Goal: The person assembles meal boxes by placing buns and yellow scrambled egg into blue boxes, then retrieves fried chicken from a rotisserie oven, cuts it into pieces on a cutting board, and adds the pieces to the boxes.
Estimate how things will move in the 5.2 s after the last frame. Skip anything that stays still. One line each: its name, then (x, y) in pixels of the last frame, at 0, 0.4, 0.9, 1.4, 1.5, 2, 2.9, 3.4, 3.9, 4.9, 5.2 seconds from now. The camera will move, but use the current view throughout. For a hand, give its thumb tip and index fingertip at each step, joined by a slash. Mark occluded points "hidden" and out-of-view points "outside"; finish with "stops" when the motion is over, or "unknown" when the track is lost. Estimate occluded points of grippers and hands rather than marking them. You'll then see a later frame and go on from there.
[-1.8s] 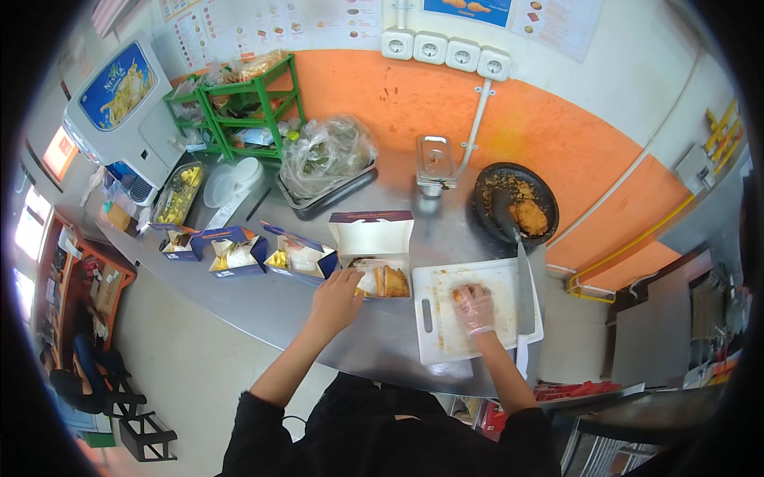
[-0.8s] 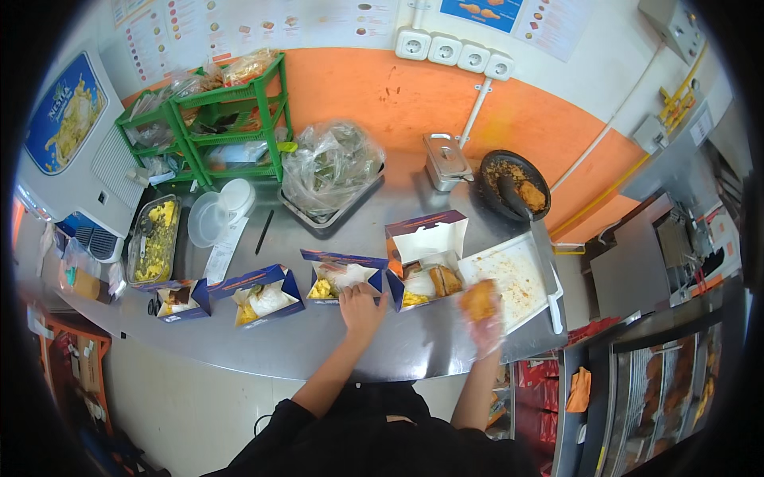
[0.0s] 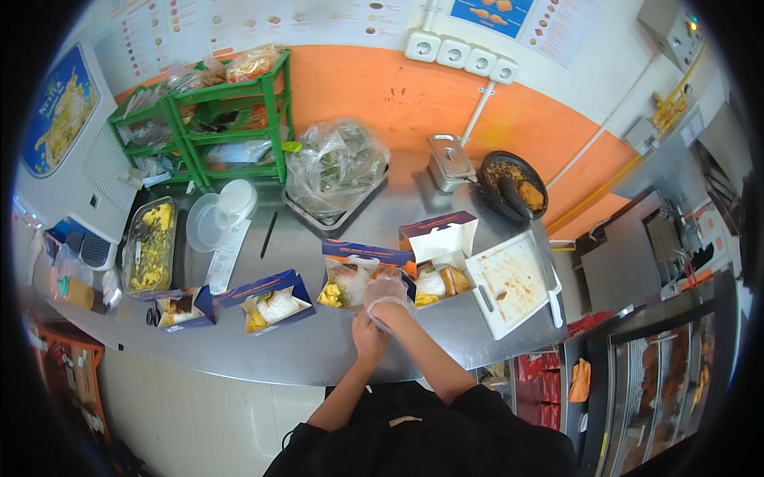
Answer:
large kitchen knife with white handle: (547, 270) (547, 270) (547, 270) (547, 270) (547, 270) (547, 270) (547, 270) (547, 270) (552, 280) (535, 263) (523, 268)
portion of sliced fried chicken: (419, 287) (389, 280) (380, 288) stops
fried chicken fillets: (530, 196) (530, 196) (530, 196) (521, 201) (521, 201) (537, 203) (520, 283) (514, 285) stops
left hand: (389, 326)/(383, 313) (386, 333)/(380, 323) (387, 344)/(385, 347) (471, 363)/(471, 373) (476, 364)/(477, 373) (481, 361)/(484, 369) (481, 366)/(483, 373) (492, 339)/(493, 346) (512, 300)/(509, 304) (514, 306)/(512, 311) (517, 307)/(515, 312)
right hand: (374, 285)/(387, 270) (377, 288)/(384, 278) (514, 251)/(512, 253) (523, 191)/(525, 194) (523, 192)/(525, 188) (539, 198)/(534, 195) (515, 282)/(506, 277) (536, 274)/(536, 264) (562, 311)/(560, 301) (554, 267)/(550, 272) (550, 273)/(545, 278)

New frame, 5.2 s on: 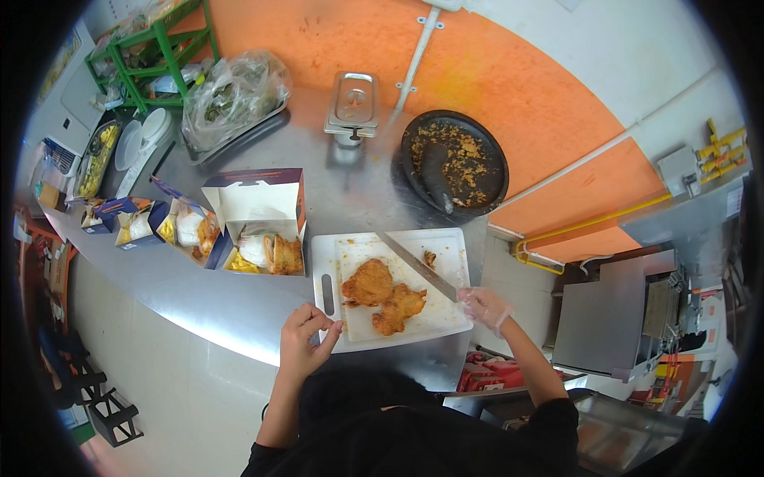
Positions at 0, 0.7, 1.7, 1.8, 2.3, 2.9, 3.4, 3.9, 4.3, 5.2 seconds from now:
large kitchen knife with white handle: (426, 273) (389, 298) (392, 292) (390, 292) (405, 281) (400, 279) (383, 306) (388, 302) (385, 311) (416, 267)
left hand: (338, 325)/(330, 330) (364, 235)/(364, 225) (375, 219)/(375, 215) (374, 218)/(373, 215) (380, 202)/(382, 199) (381, 202)/(381, 201) (360, 231)/(360, 223) (363, 224)/(362, 215) (358, 237)/(355, 225) (228, 335)/(216, 328)
right hand: (462, 295)/(458, 299) (419, 326)/(415, 308) (424, 326)/(421, 312) (420, 326)/(417, 314) (431, 314)/(432, 308) (430, 309)/(431, 302) (416, 337)/(416, 331) (420, 329)/(421, 323) (415, 339)/(420, 334) (444, 307)/(450, 301)

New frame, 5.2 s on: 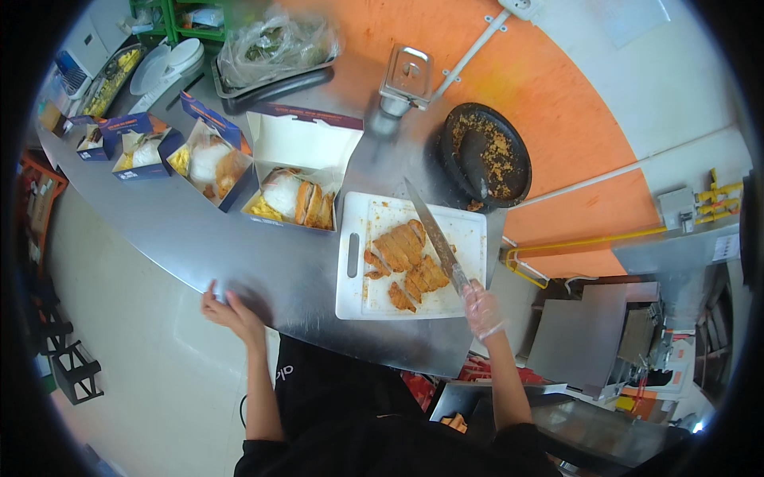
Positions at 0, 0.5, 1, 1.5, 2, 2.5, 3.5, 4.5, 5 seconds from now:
large kitchen knife with white handle: (441, 244) (445, 230) (453, 234) (449, 227) stops
left hand: (231, 289)/(216, 281) (209, 274)/(196, 266) (208, 274)/(194, 267) (204, 274)/(191, 270) (206, 273)/(192, 269) (206, 272)/(192, 268) (203, 273)/(187, 273) (198, 278)/(183, 280) (204, 273)/(187, 277)
right hand: (463, 288)/(467, 285) (469, 268)/(474, 266) (471, 267)/(478, 262) (447, 266)/(438, 253) (440, 259)/(421, 243) (443, 252)/(425, 235) (405, 269)/(412, 259) (434, 276)/(446, 251) (390, 307)/(411, 267)

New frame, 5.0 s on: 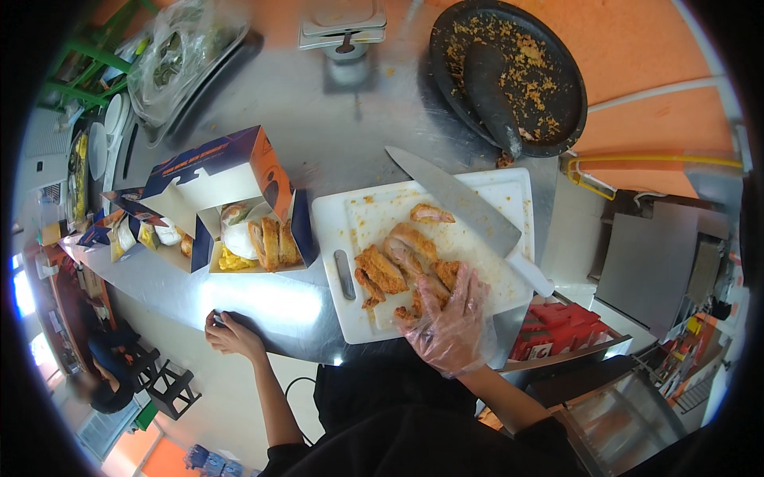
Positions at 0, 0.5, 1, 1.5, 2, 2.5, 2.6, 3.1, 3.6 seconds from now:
bunch of fried chicken slices: (434, 293) (439, 283) (450, 312) (384, 473) (128, 363) (112, 232) (119, 227) (128, 219) (124, 217)
blue meal box with rice and egg: (122, 235) (122, 235) (122, 235) (122, 235) (122, 235) (133, 224) (135, 229) (137, 221) (137, 222)
right hand: (407, 322)/(424, 275) (423, 308)/(434, 267) (433, 321)/(448, 288) outside/(360, 474) (164, 386)/(114, 328) (119, 247)/(114, 216) (123, 242)/(120, 214) (135, 230)/(130, 207) (129, 223)/(123, 209)

